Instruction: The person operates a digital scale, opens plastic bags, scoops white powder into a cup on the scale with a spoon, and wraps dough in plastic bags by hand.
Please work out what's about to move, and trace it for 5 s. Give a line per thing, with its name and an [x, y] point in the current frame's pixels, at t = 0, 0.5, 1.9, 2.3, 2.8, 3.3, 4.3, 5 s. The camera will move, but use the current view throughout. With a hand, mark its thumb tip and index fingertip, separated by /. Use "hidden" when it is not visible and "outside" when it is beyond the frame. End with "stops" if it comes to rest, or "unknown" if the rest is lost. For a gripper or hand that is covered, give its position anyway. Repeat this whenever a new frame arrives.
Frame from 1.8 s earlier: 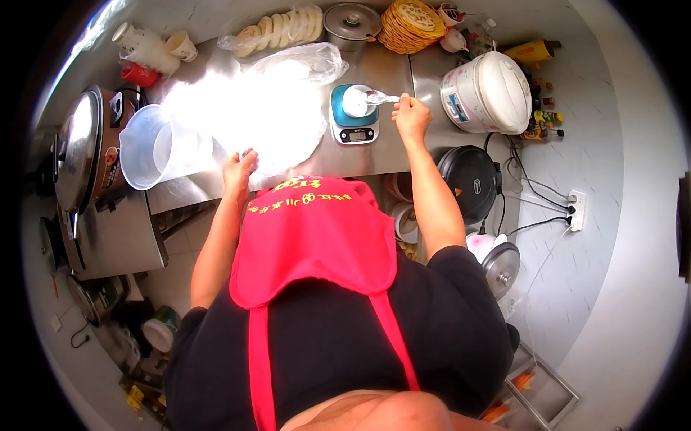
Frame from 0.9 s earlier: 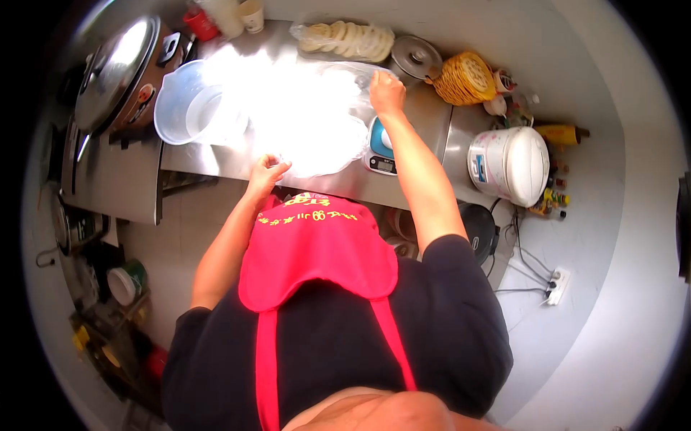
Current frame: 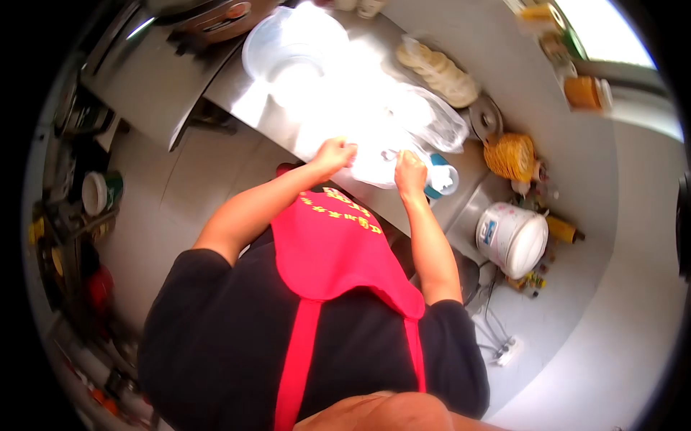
small translucent plastic cup: [444, 179] [444, 179] [444, 179] [444, 179] [444, 179] [444, 179] [444, 179] [466, 173]
left hand: [357, 146]/[354, 153] [345, 160]/[345, 153] [237, 248]/[238, 247] [244, 247]/[244, 247] [246, 241]/[245, 243] [245, 242]/[245, 243] [257, 224]/[261, 217] [279, 208]/[287, 198]
right hand: [399, 150]/[402, 160] [399, 160]/[408, 164] [420, 169]/[423, 171] [414, 171]/[417, 168] [402, 160]/[414, 165] [396, 160]/[401, 155] [441, 211]/[439, 214] [468, 186]/[466, 187]

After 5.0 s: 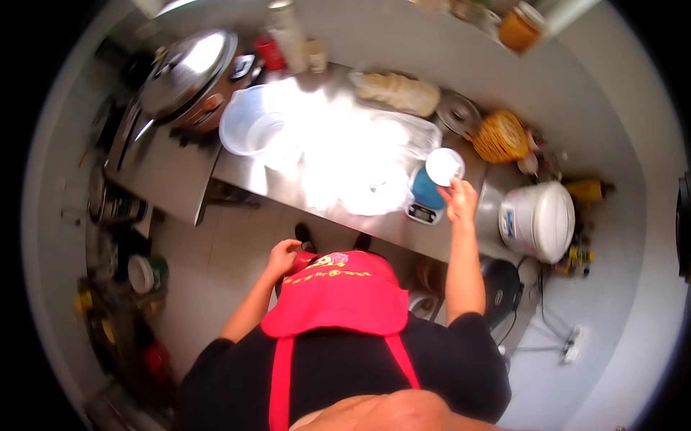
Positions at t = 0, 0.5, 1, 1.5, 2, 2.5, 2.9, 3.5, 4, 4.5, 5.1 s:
small translucent plastic cup: [444, 167] [274, 95] [255, 98] [250, 103] [248, 116] [263, 128] [269, 136] [239, 117] [267, 136] [250, 117] [244, 134]
left hand: [292, 253]/[296, 243] [256, 226]/[262, 217] [233, 215]/[239, 204] [232, 214]/[240, 204] [231, 214]/[238, 203] [233, 212]/[242, 201] [225, 216]/[234, 205] [229, 205]/[239, 195] [227, 212]/[236, 201] [230, 207]/[240, 197] [232, 206]/[242, 197]
right hand: [451, 179]/[451, 181] [274, 101]/[290, 106] [259, 120]/[259, 109] [263, 125]/[254, 119] [261, 125]/[253, 121] [251, 130]/[264, 110] [258, 139]/[273, 127] [241, 123]/[238, 103] [256, 141]/[270, 131] [247, 126]/[258, 104] [262, 134]/[237, 120]

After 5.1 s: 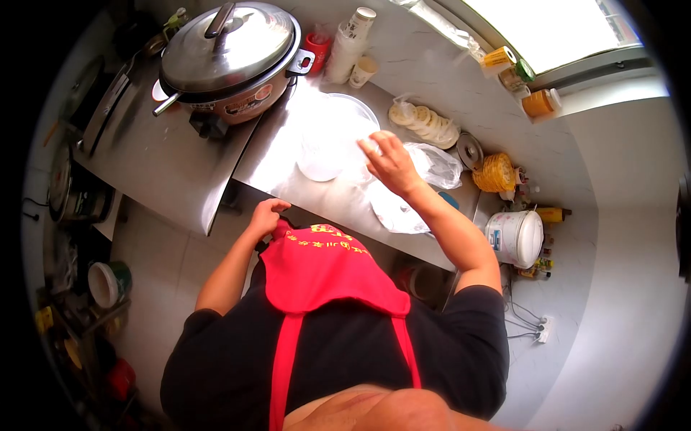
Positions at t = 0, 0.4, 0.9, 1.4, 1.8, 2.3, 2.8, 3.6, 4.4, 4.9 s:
small translucent plastic cup: [358, 152] [352, 161] [347, 153] [404, 89] [571, 98] hidden hidden hidden [562, 100] [562, 100]
clear plastic bag with white contents: [434, 165] [434, 165] [434, 165] [434, 165] [434, 165] [434, 165] [433, 165] [482, 186] [439, 225] [447, 228]
left hand: [274, 217]/[287, 208] [273, 223]/[286, 213] [281, 221]/[294, 212] [304, 225]/[317, 215] [341, 233]/[354, 224] [394, 236]/[403, 226] [414, 154]/[397, 151] [462, 165]/[468, 174] [422, 210]/[425, 212] [438, 224]/[437, 223]
right hand: [374, 157]/[363, 137] [368, 167]/[350, 148] [361, 167]/[347, 144] [424, 102]/[433, 92] [581, 114]/[572, 109] [575, 100]/[565, 101] [454, 165]/[461, 169] [498, 177]/[494, 170] [461, 241]/[459, 236] [475, 237]/[473, 230]

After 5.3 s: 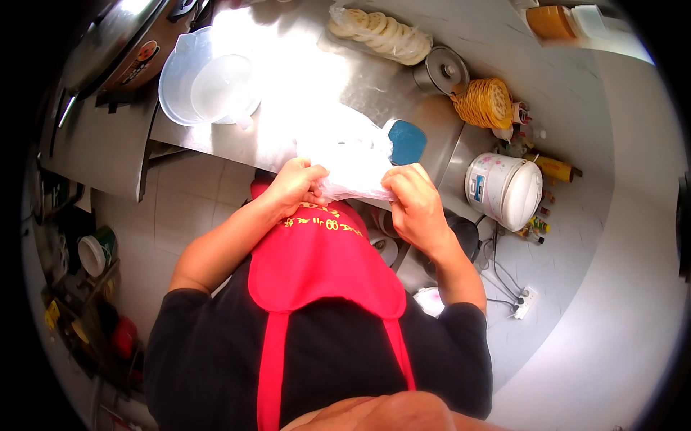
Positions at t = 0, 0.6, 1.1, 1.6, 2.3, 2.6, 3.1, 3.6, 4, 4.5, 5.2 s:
clear plastic bag with white contents: [354, 176] [347, 163] [343, 156] [320, 161] [336, 153] [349, 157] [345, 157] [338, 149] [342, 142] [347, 139] [348, 132]
left hand: [327, 168]/[324, 173] [336, 111]/[348, 96] [317, 135]/[301, 117] [304, 141]/[298, 152] [347, 154]/[348, 146] [346, 147]/[350, 149] [344, 134]/[350, 139] [327, 117]/[324, 116] [334, 166]/[313, 113] [319, 136]/[326, 124] [315, 146]/[316, 135]
right hand: [399, 194]/[389, 186] [390, 182]/[386, 179] [385, 167]/[379, 164] [367, 166]/[361, 165] [346, 128]/[347, 118] [370, 146]/[377, 119] [362, 151]/[363, 143] [369, 137]/[372, 134] [363, 135]/[368, 130] [371, 136]/[380, 133] [381, 150]/[392, 151]

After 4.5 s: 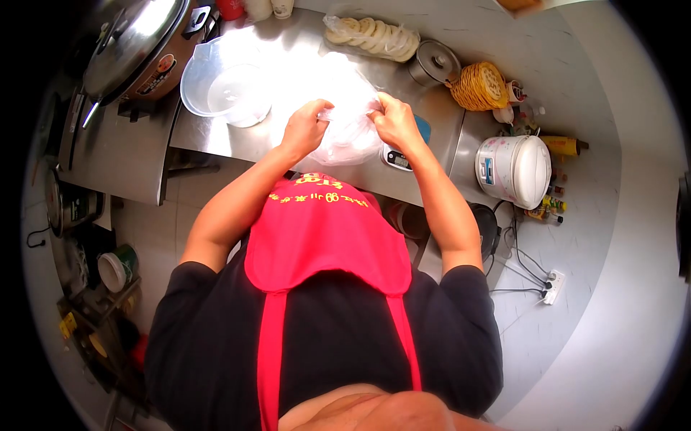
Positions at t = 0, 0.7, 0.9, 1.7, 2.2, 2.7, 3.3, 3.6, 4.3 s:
clear plastic bag with white contents: [349, 116] [348, 109] [349, 114] [353, 115] [355, 110] [351, 122] [358, 116] [354, 65] [295, 46]
plastic bag of white powder: [334, 130] [334, 130] [334, 130] [334, 130] [334, 130] [334, 130] [334, 130] [334, 130] [357, 131]
left hand: [324, 119]/[329, 108] [321, 127]/[321, 118] [324, 123]/[324, 115] [327, 137]/[326, 127] [324, 127]/[325, 117] [325, 131]/[324, 125] [336, 130]/[339, 130] [360, 116]/[368, 116] [329, 115]/[326, 117]
right hand: [370, 113]/[378, 109] [381, 124]/[391, 124] [381, 124]/[391, 126] [382, 135]/[391, 138] [384, 141]/[392, 141] [379, 138]/[388, 139] [383, 134]/[389, 126] [397, 91]/[398, 76] [392, 125]/[391, 127]

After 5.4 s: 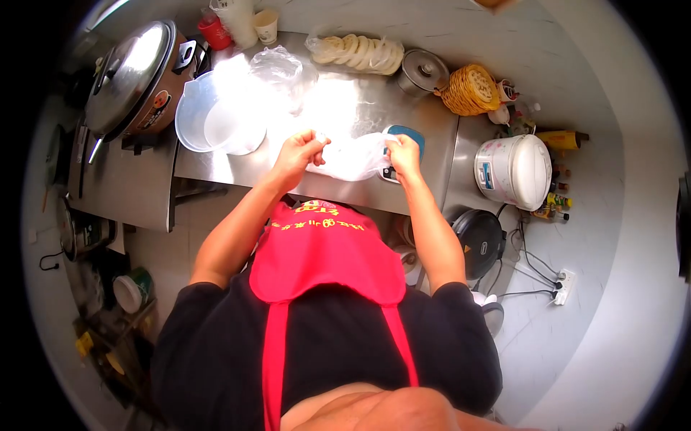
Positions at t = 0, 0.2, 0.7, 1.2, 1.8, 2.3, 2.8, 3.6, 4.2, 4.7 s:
metal spoon: hidden hidden hidden hidden hidden hidden hidden hidden [341, 156] [346, 142]
plastic bag of white powder: [350, 156] [325, 148] [326, 155] [327, 151] [327, 149] [329, 155] [359, 155] [333, 156] [324, 161] [321, 161]
left hand: [325, 141]/[327, 144] [293, 138]/[294, 141] [302, 171]/[300, 146] [301, 156]/[305, 152] [295, 155]/[298, 153] [314, 165]/[310, 139] [332, 146]/[333, 150] [309, 141]/[313, 138] [303, 146]/[309, 140] [302, 151]/[308, 144]
right hand: [385, 139]/[385, 141] [363, 134]/[362, 139] [351, 165]/[354, 142] [352, 151]/[347, 146] [355, 153]/[351, 149] [351, 161]/[363, 137] [404, 143]/[397, 147] [356, 154]/[363, 157] [348, 157]/[351, 158] [354, 146]/[360, 152]

